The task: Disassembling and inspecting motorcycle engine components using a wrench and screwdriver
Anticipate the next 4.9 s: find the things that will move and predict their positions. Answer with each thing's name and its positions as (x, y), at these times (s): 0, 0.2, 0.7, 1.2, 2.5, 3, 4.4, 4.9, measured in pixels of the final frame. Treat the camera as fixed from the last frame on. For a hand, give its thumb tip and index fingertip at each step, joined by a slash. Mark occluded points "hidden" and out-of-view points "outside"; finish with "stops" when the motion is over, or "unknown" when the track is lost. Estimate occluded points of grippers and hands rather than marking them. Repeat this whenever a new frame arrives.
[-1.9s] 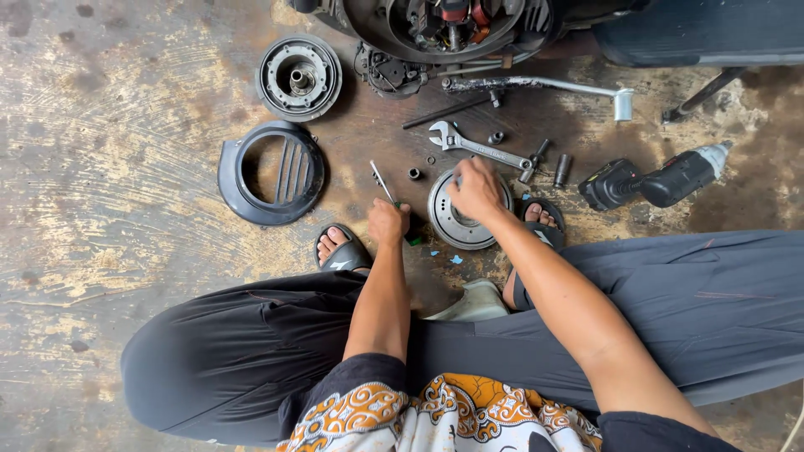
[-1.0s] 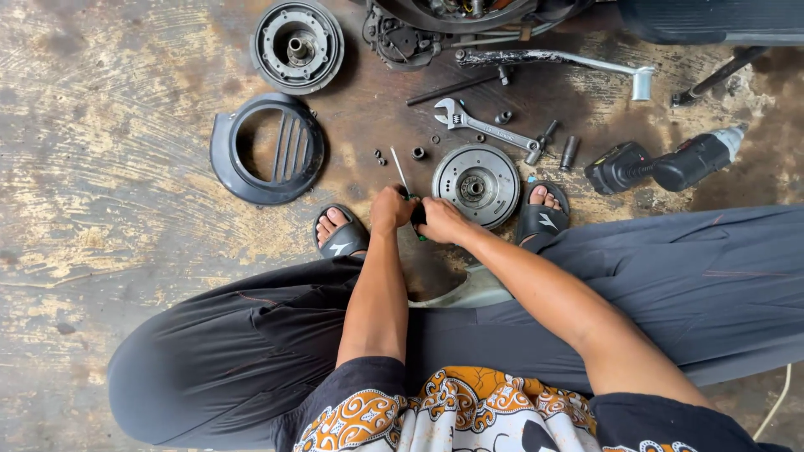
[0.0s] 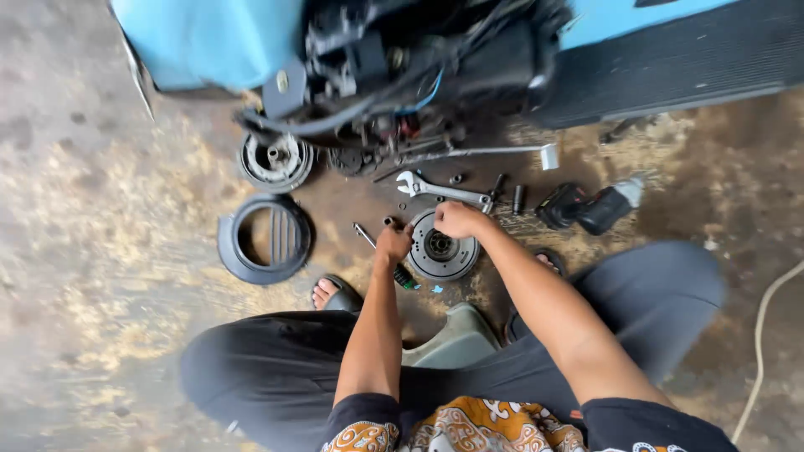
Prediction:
long wooden-handled screwdriver: hidden hidden hidden hidden outside outside (710, 19) outside
left hand: (409, 224)/(404, 228) (443, 223)/(436, 222) (637, 285)/(601, 276) outside outside outside (688, 43)/(683, 37) (667, 6)/(662, 2)
right hand: (434, 213)/(442, 226) (465, 221)/(462, 224) (737, 287)/(701, 289) outside outside outside (778, 26)/(771, 25) (791, 7)/(786, 2)

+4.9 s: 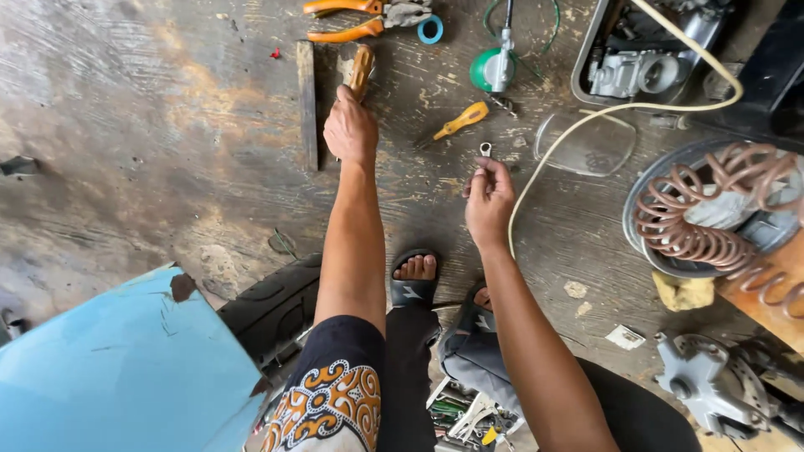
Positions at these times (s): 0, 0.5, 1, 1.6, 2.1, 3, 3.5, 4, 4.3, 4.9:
long wooden-handled screwdriver: (353, 90) (487, 280) outside outside outside outside outside outside outside (28, 451)
stubby reddish-brown screwdriver: (478, 246) outside outside outside outside outside outside outside outside outside
left hand: (359, 107)/(349, 102) (512, 275)/(497, 276) outside outside outside outside outside outside outside outside
right hand: (480, 171)/(475, 160) (505, 251)/(498, 240) outside outside outside outside outside outside outside outside

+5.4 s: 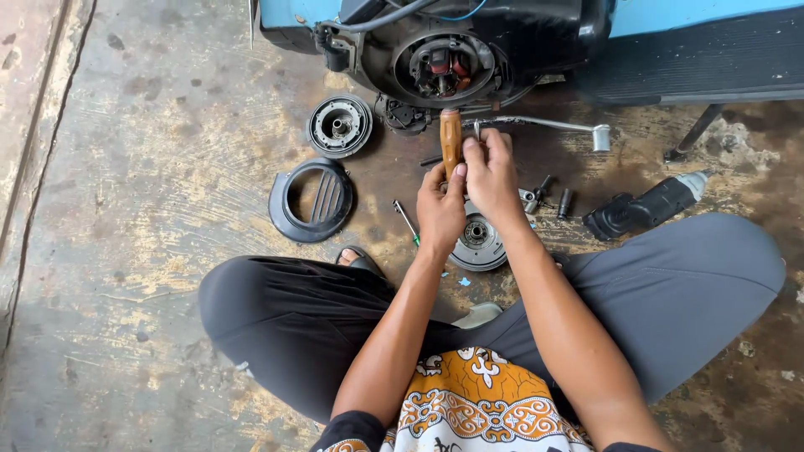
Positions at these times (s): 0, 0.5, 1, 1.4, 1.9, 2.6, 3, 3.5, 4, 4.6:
long wooden-handled screwdriver: (452, 163) (447, 159) (457, 153) (430, 171) (413, 176) (404, 165) (402, 161) (449, 186) (467, 195) (452, 190)
stubby reddish-brown screwdriver: (476, 139) (481, 129) (481, 136) (465, 163) (443, 174) (440, 168) (438, 159) (466, 171) (486, 187) (466, 170)
left hand: (457, 167)/(459, 164) (430, 144)/(458, 165) (457, 163)/(463, 154) (452, 160)/(452, 171) (435, 160)/(438, 168) (430, 157)/(431, 161) (425, 148)/(430, 147) (478, 178)/(458, 185) (486, 195)/(467, 204) (470, 177)/(462, 189)
right hand: (469, 144)/(468, 144) (481, 141)/(490, 123) (482, 146)/(480, 132) (464, 171)/(466, 160) (440, 183)/(447, 166) (432, 180)/(443, 165) (434, 173)/(442, 154) (479, 157)/(466, 167) (494, 184)/(493, 190) (472, 168)/(465, 177)

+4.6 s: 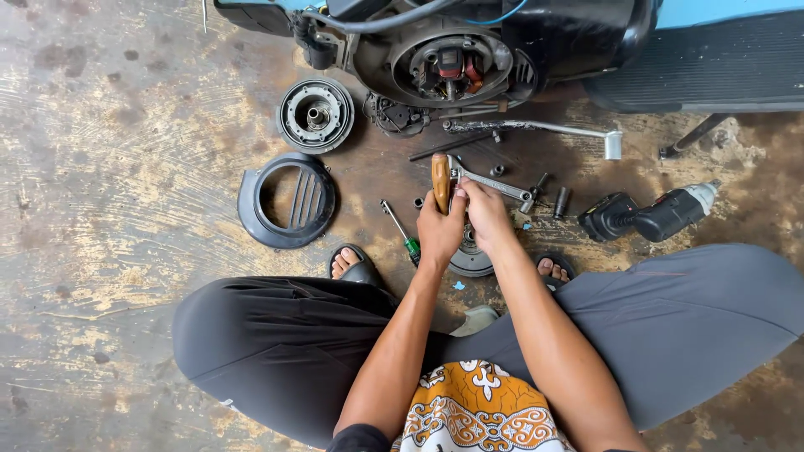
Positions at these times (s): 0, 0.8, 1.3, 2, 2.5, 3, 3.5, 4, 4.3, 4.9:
long wooden-handled screwdriver: (442, 201) (448, 193) (427, 194) (416, 161) (414, 152) (416, 145) (414, 143) (413, 142) (411, 139) (409, 133)
stubby reddish-brown screwdriver: (460, 183) (411, 195) (390, 200) (375, 202) (368, 206) (359, 213) stops
left hand: (462, 189)/(452, 199) (444, 214)/(435, 202) (391, 199)/(382, 203) (380, 203)/(368, 206) (379, 125)/(398, 133) (412, 124)/(418, 127) (412, 123)/(414, 126) (408, 123)/(415, 127) (403, 117)/(425, 138) (406, 111)/(428, 139)
right hand: (463, 177)/(455, 186) (458, 171)/(471, 172) (439, 191)/(452, 189) (433, 175)/(416, 184) (425, 162)/(408, 164) (427, 155)/(419, 171) (426, 152)/(419, 169) (423, 151)/(412, 170) (420, 144)/(407, 170) (415, 139)/(399, 160)

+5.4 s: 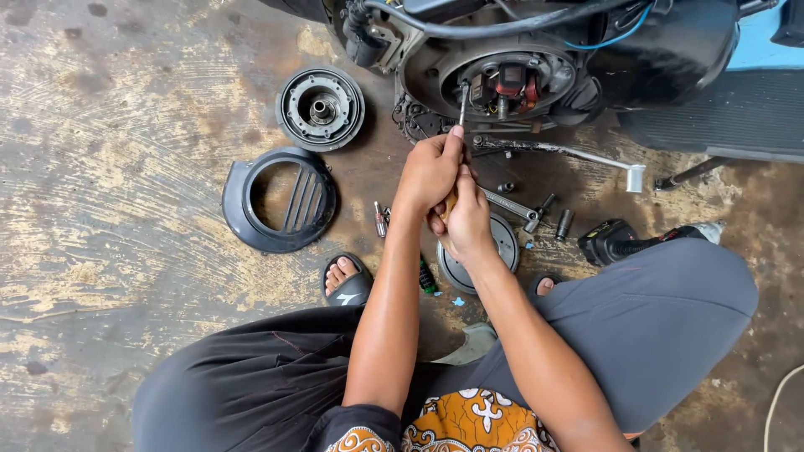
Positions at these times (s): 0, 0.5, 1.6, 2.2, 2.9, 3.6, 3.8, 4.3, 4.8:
long wooden-handled screwdriver: (457, 153) (454, 151) (458, 152) (487, 172) (516, 162) (518, 151) (518, 149) (521, 147) (516, 157)
left hand: (460, 131)/(468, 160) (454, 129)/(473, 157) (469, 135)/(469, 144) (497, 155)/(502, 160) (522, 145)/(529, 149) (527, 128)/(532, 160) (527, 124)/(533, 160) (527, 117)/(538, 150) (520, 121)/(534, 154)
right hand: (466, 162)/(442, 185) (463, 161)/(440, 185) (456, 177)/(446, 183) (490, 188)/(469, 177) (532, 170)/(513, 189) (531, 163)/(506, 192) (528, 169)/(493, 198) (530, 158)/(491, 203) (529, 160)/(501, 192)

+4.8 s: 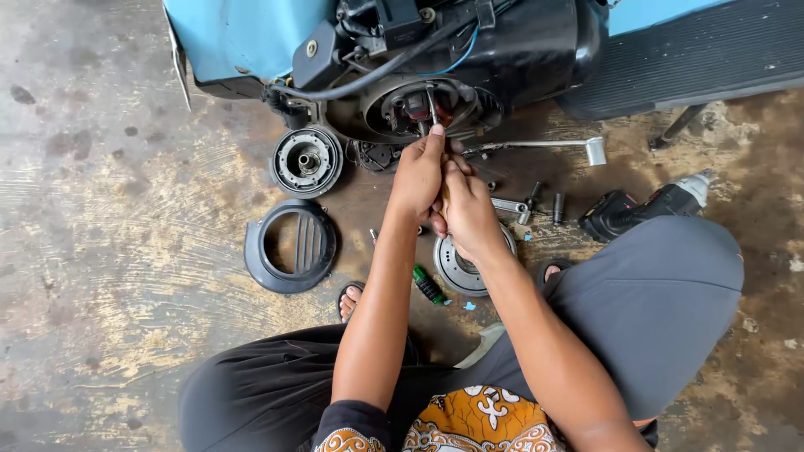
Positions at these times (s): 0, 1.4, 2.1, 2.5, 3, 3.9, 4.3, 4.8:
long wooden-handled screwdriver: (442, 159) (441, 166) (442, 164) (438, 167) (443, 158) (454, 181) (450, 182) (445, 190)
left hand: (435, 127)/(463, 150) (440, 136)/(461, 144) (436, 136)/(455, 170) (431, 139)/(447, 173) (438, 126)/(453, 161) (452, 177)/(451, 179) (447, 167)/(442, 163) (447, 167)/(438, 167)
right hand: (453, 159)/(436, 194) (449, 171)/(441, 189) (450, 165)/(438, 197) (444, 184)/(427, 191) (439, 176)/(434, 196) (462, 199)/(448, 196) (459, 193)/(445, 208) (457, 191)/(445, 205)

